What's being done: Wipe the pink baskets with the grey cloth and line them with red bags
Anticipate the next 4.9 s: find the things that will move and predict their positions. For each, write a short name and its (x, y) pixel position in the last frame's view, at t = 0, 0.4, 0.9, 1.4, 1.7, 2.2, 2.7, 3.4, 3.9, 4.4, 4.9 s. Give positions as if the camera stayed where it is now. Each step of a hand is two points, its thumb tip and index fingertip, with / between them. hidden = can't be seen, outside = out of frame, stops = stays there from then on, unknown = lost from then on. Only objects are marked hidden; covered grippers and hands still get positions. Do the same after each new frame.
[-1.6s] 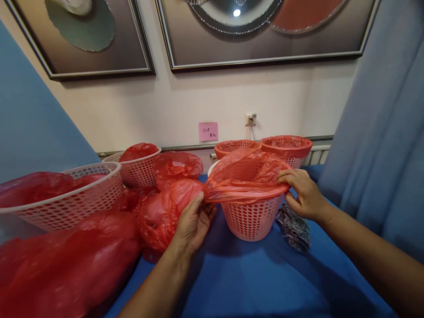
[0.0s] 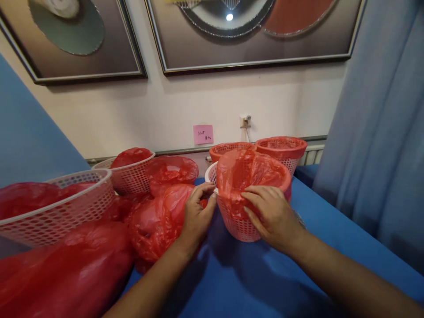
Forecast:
left hand: (218, 196)/(219, 188) (226, 197)/(243, 184) (219, 205)/(218, 205) (218, 207)/(222, 208) (221, 213)/(222, 212) (216, 206)/(221, 201) (224, 208)/(226, 201) (224, 187)/(246, 187) (218, 206)/(229, 202) (214, 219)/(217, 220) (230, 211)/(236, 210)
right hand: (250, 206)/(242, 195) (250, 205)/(245, 198) (267, 202)/(264, 197) (282, 196)/(278, 196) (273, 206)/(271, 200) (281, 212)/(277, 210) (253, 201)/(243, 196) (254, 210)/(251, 196) (261, 196)/(255, 200) (264, 205)/(255, 196) (275, 209)/(274, 203)

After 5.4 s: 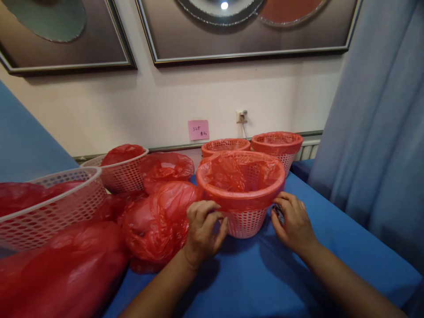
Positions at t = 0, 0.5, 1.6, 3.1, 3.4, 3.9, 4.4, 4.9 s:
pink perforated basket: (242, 203) (240, 205) (237, 212) (237, 211) (238, 211) (239, 209) (235, 207) (236, 205)
red plastic liner bag: (241, 176) (241, 176) (239, 181) (239, 182) (238, 183) (239, 182) (234, 182) (234, 181)
left hand: (221, 214)/(223, 215) (213, 201)/(216, 190) (188, 203)/(194, 198) (206, 217)/(207, 211) (207, 216)/(206, 206) (212, 212)/(212, 201) (215, 222)/(210, 219) (209, 226)/(209, 224)
right hand: (275, 211)/(272, 205) (269, 196)/(255, 192) (245, 214)/(240, 201) (247, 219)/(240, 200) (250, 223)/(243, 198) (259, 224)/(249, 207) (253, 211)/(245, 196) (256, 214)/(253, 215)

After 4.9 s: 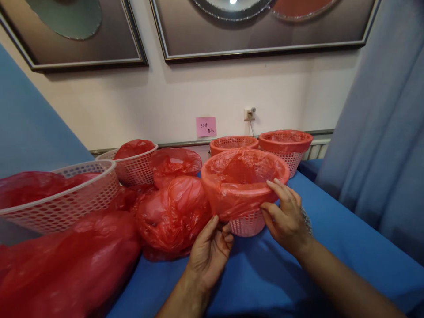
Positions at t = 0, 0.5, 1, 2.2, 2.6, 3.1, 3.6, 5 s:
left hand: (218, 218)/(220, 216) (224, 222)/(220, 220) (230, 223)/(228, 219) unknown
right hand: (265, 208)/(263, 209) (263, 226)/(259, 225) (245, 221)/(244, 226) (278, 194)/(265, 190) (277, 198)/(265, 192) (277, 210)/(277, 200) (254, 219)/(260, 228) (262, 195)/(261, 191)

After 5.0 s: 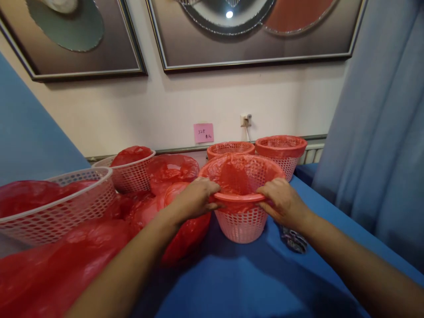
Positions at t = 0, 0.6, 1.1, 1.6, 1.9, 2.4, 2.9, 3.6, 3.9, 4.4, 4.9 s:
pink perforated basket: (242, 207) (241, 207) (233, 207) (234, 208) (232, 208) (230, 209) (235, 206) (239, 209) stops
red plastic liner bag: (242, 178) (243, 180) (234, 177) (234, 179) (232, 180) (231, 180) (233, 180) (238, 181) (237, 184) stops
left hand: (222, 206)/(218, 200) (217, 214)/(220, 200) (227, 213)/(228, 198) (206, 195)/(210, 180) (206, 218)/(208, 207) (224, 190)/(215, 184) (201, 172)/(207, 175) (202, 188)/(200, 178) (199, 202)/(193, 191) (204, 213)/(197, 202) (218, 227)/(211, 210)
right hand: (258, 201)/(258, 198) (241, 209)/(239, 206) (234, 206)/(234, 204) (236, 204)/(239, 206) (236, 208)/(239, 209) (237, 207)/(242, 208) (272, 182)/(265, 173) (257, 206)/(257, 189) (266, 210)/(279, 183) (276, 215)/(283, 190) (278, 216)/(289, 197)

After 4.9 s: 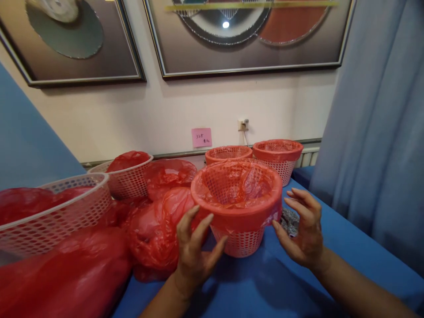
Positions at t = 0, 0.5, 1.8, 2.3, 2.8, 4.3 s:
pink perforated basket: (238, 216) (237, 216) (234, 217) (234, 217) (236, 199) (283, 185)
red plastic liner bag: (237, 190) (235, 190) (232, 190) (232, 190) (235, 174) (280, 164)
left hand: (217, 232)/(210, 215) (212, 233)/(217, 230) (200, 246)/(206, 248) (204, 246)/(209, 247) (208, 245)/(211, 247) (214, 260)/(221, 264)
right hand: (276, 220)/(286, 200) (280, 220)/(274, 213) (257, 162)/(250, 164) (272, 177)/(268, 168) (280, 187)/(283, 187) (315, 206)/(314, 186)

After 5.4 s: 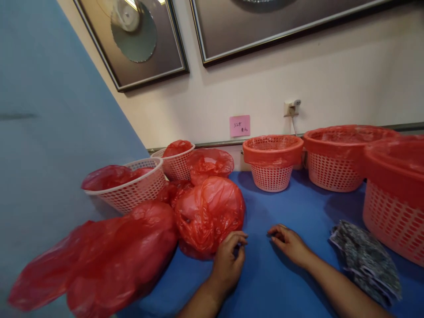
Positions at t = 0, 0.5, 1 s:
left hand: (241, 248)/(248, 248) (137, 174)/(135, 170) (132, 186)/(128, 191)

